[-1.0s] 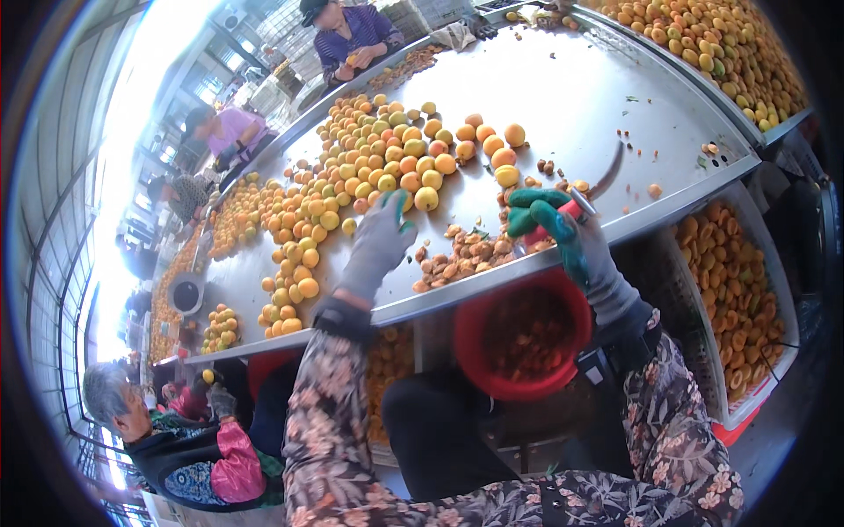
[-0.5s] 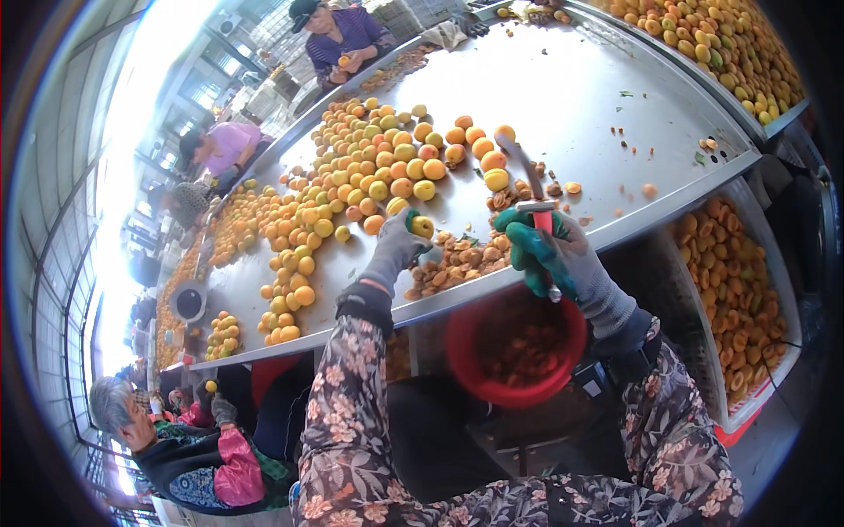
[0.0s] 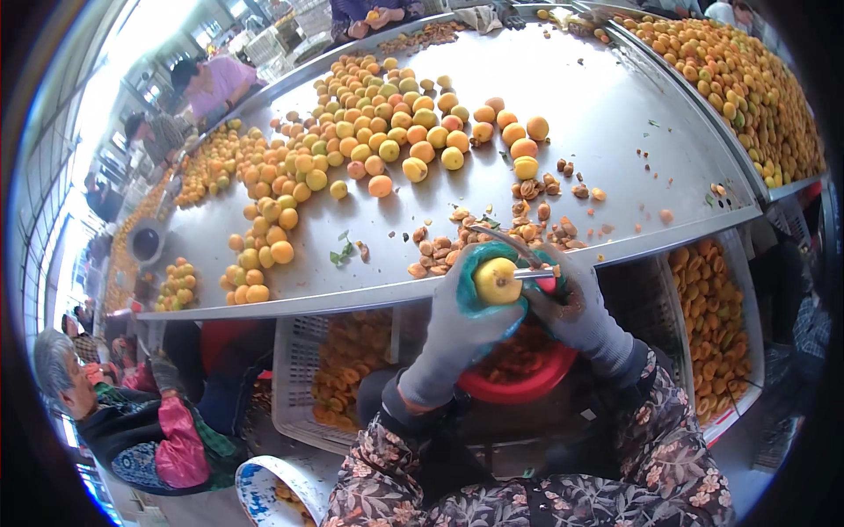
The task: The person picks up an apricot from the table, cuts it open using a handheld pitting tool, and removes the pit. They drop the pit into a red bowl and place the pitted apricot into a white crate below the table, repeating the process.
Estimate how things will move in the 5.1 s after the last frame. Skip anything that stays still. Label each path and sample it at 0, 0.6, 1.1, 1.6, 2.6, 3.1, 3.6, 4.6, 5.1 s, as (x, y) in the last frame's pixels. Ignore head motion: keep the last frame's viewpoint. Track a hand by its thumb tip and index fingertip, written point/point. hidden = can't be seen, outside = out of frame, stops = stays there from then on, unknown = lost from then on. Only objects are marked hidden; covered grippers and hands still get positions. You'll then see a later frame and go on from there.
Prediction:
yellow apricot: (496, 281) (494, 282) (494, 269) (478, 269) (474, 279) (483, 276) (481, 269) (467, 254) (517, 284)
red-handled pitting knife with curved blade: (538, 271) (525, 278) (515, 263) (548, 283) (531, 294) (543, 291) (537, 285) (522, 284) (545, 298)
left hand: (516, 306)/(507, 262) (510, 304)/(494, 265) (505, 287)/(495, 235) (492, 290)/(482, 244) (490, 308)/(491, 257) (500, 308)/(492, 244) (493, 297)/(491, 237) (477, 291)/(478, 250) (516, 281)/(516, 271)
right hand: (527, 289)/(526, 261) (505, 301)/(504, 273) (517, 304)/(510, 301) (553, 288)/(537, 262) (535, 303)/(527, 278) (537, 295)/(530, 269) (534, 289)/(528, 264) (519, 302)/(522, 269) (533, 308)/(519, 251)

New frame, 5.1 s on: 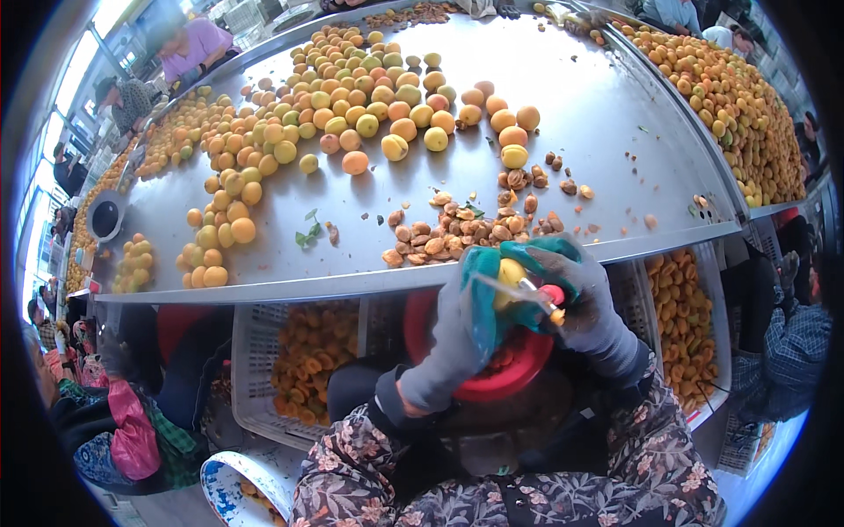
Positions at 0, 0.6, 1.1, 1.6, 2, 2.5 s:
yellow apricot: (509, 281) (492, 273) (499, 246) (511, 253) (516, 249) hidden
red-handled pitting knife with curved blade: (541, 298) (521, 285) (552, 232) (539, 214) (564, 223) (623, 326)
left hand: (507, 277)/(504, 266) (496, 273)/(489, 248) (493, 254)/(473, 210) (498, 249)/(484, 220) (544, 263)/(513, 210) (591, 386)/(587, 339)
right hand: (525, 307)/(517, 246) (502, 297)/(504, 248) (512, 255)/(501, 233) (531, 231)/(519, 208) (532, 240)/(525, 221) (574, 344)/(576, 313)

